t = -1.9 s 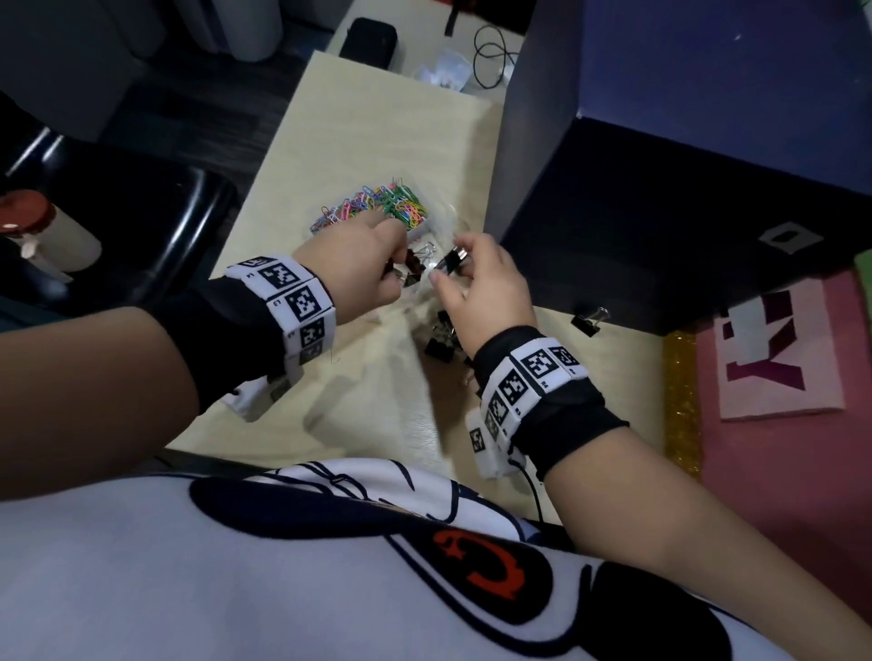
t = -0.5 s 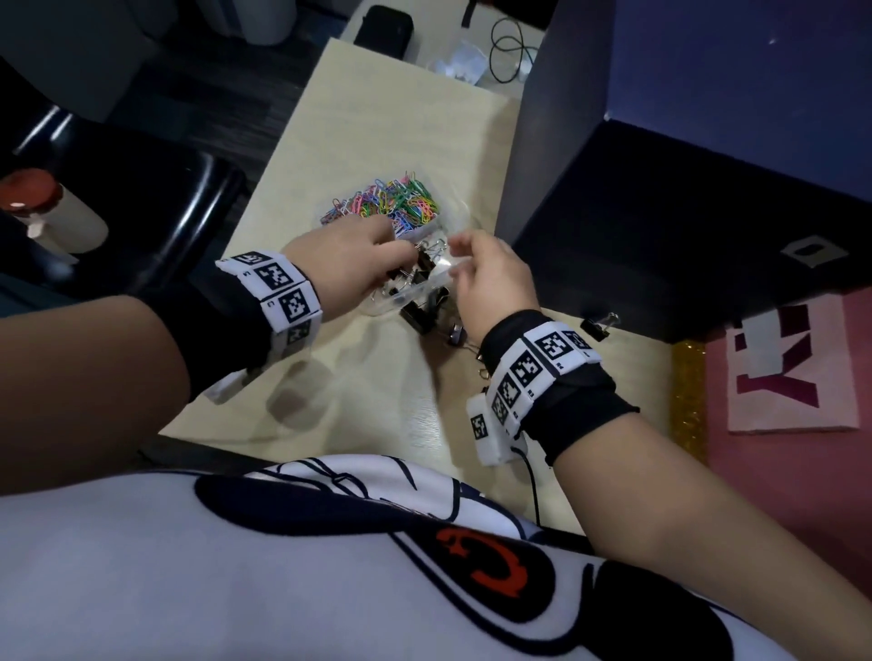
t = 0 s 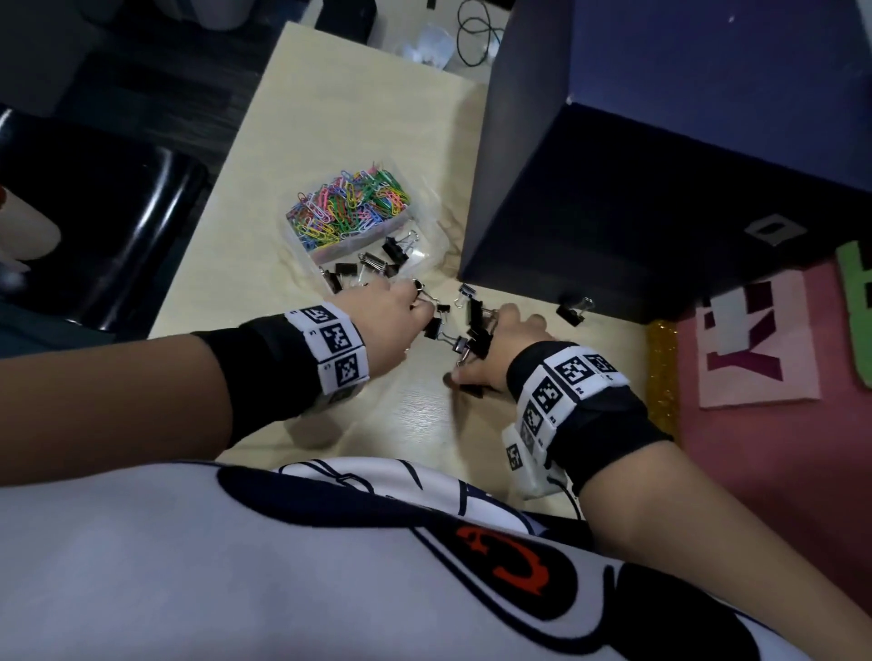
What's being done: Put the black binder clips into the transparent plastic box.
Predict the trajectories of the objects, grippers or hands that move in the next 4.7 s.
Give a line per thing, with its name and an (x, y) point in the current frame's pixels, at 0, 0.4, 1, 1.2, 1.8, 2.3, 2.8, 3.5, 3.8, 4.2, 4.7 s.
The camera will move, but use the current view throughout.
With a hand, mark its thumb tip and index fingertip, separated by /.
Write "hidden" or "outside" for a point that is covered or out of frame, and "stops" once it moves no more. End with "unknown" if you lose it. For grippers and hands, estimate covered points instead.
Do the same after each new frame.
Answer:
black binder clip: (418, 289) (421, 290) (401, 255) (398, 255) hidden hidden hidden hidden hidden hidden hidden
black binder clip: (480, 341) (474, 333) (461, 310) (446, 288) (432, 244) (407, 252) hidden hidden hidden hidden hidden
black binder clip: hidden hidden hidden (408, 299) (423, 285) (360, 253) (371, 267) (371, 267) (371, 267) (371, 267) hidden
black binder clip: hidden hidden hidden hidden hidden hidden (437, 308) (446, 332) (454, 329) (455, 300) (386, 256)
left hand: (398, 343)/(416, 303) (375, 336)/(402, 317) (397, 244)/(399, 234) (387, 265)/(382, 254) (382, 332)/(369, 343) (367, 262)/(369, 234) (408, 348)/(421, 320) (394, 321)/(412, 308) (398, 322)/(408, 312) (389, 315)/(407, 302) (398, 327)/(394, 316)
right hand: (455, 374)/(502, 318) (469, 340)/(480, 317) (467, 322)/(466, 309) (451, 298)/(450, 286) (439, 256)/(439, 244) (433, 258)/(417, 233) (429, 345)/(435, 285) (444, 340)/(446, 316) (451, 335)/(453, 320) (461, 309)/(452, 299) (413, 268)/(388, 228)

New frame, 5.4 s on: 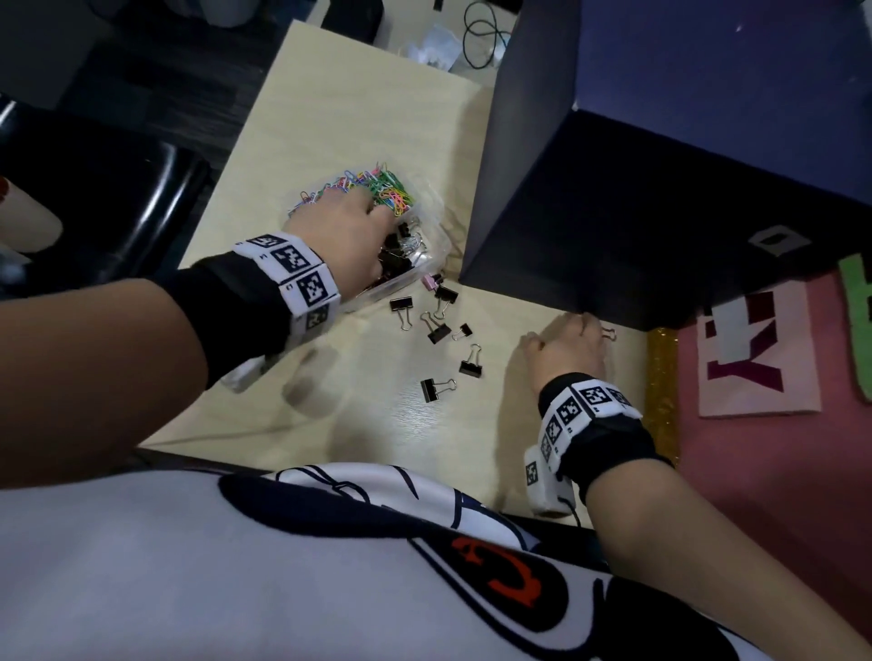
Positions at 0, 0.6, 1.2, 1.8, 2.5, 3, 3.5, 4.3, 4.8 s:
black binder clip: (599, 331) (471, 345) (464, 308) hidden hidden hidden hidden hidden hidden
black binder clip: (431, 390) (431, 390) (431, 390) (430, 392) (420, 376) (368, 276) hidden hidden hidden
black binder clip: (470, 367) (474, 369) (458, 313) hidden hidden hidden hidden hidden hidden
black binder clip: (439, 331) (439, 331) (439, 331) (439, 331) (439, 331) (439, 331) (426, 326) (374, 261) hidden
black binder clip: (446, 294) (446, 294) (446, 294) (452, 332) (461, 330) (443, 316) (456, 325) hidden hidden
left hand: (372, 256)/(373, 225) (370, 346)/(396, 319) (398, 324)/(403, 296) (419, 379)/(436, 369) (416, 371)/(427, 359) (354, 294)/(352, 286) (397, 336)/(405, 321) (364, 269)/(372, 257) (414, 331)/(416, 324)
right hand: (535, 331)/(575, 315) (467, 367)/(468, 326) (449, 316)/(455, 302) (449, 339)/(437, 306) (454, 334)/(453, 319) (431, 328)/(429, 318) (443, 337)/(449, 315) (441, 271)/(418, 253) (472, 327)/(461, 318)

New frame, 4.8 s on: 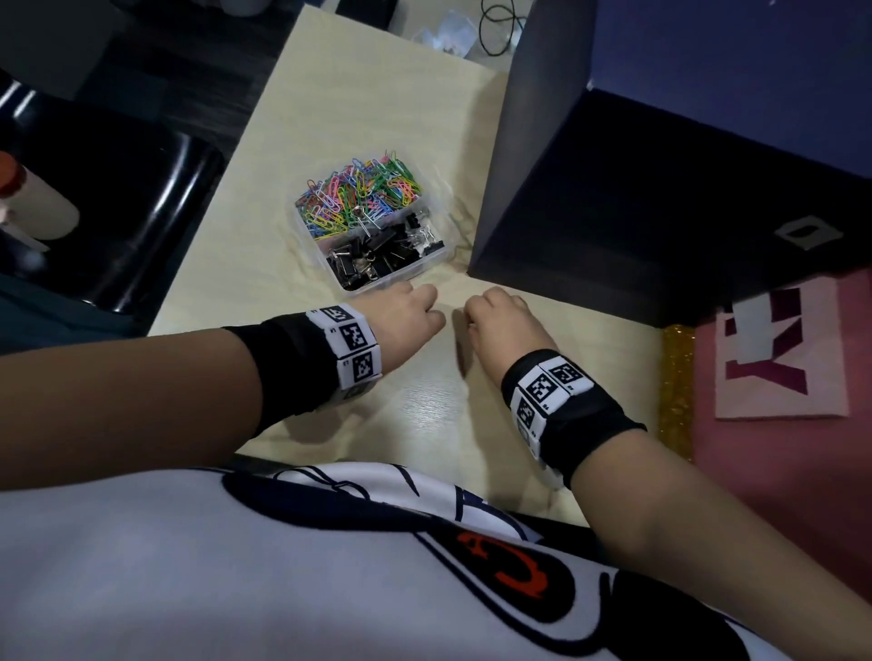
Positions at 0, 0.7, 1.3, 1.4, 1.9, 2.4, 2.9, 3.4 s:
transparent plastic box: (368, 223) (368, 223) (368, 223) (368, 223) (380, 237) (398, 267) (395, 271) (404, 311)
pink binder clip: hidden (431, 261) (452, 323) (453, 323) (439, 292) (465, 322) (459, 346) (487, 323)
left hand: (420, 324)/(422, 317) (370, 250)/(375, 212) (366, 255)/(368, 237) (368, 253)/(370, 236) (317, 197)/(309, 189) (338, 242)/(323, 246) (333, 247)/(319, 251) (331, 307)/(312, 318)
right hand: (480, 321)/(468, 311) (421, 262)/(426, 220) (485, 351)/(480, 332) (478, 346)/(473, 334) (437, 294)/(443, 285) (463, 345)/(466, 318) (456, 347)/(458, 338) (483, 321)/(490, 315)

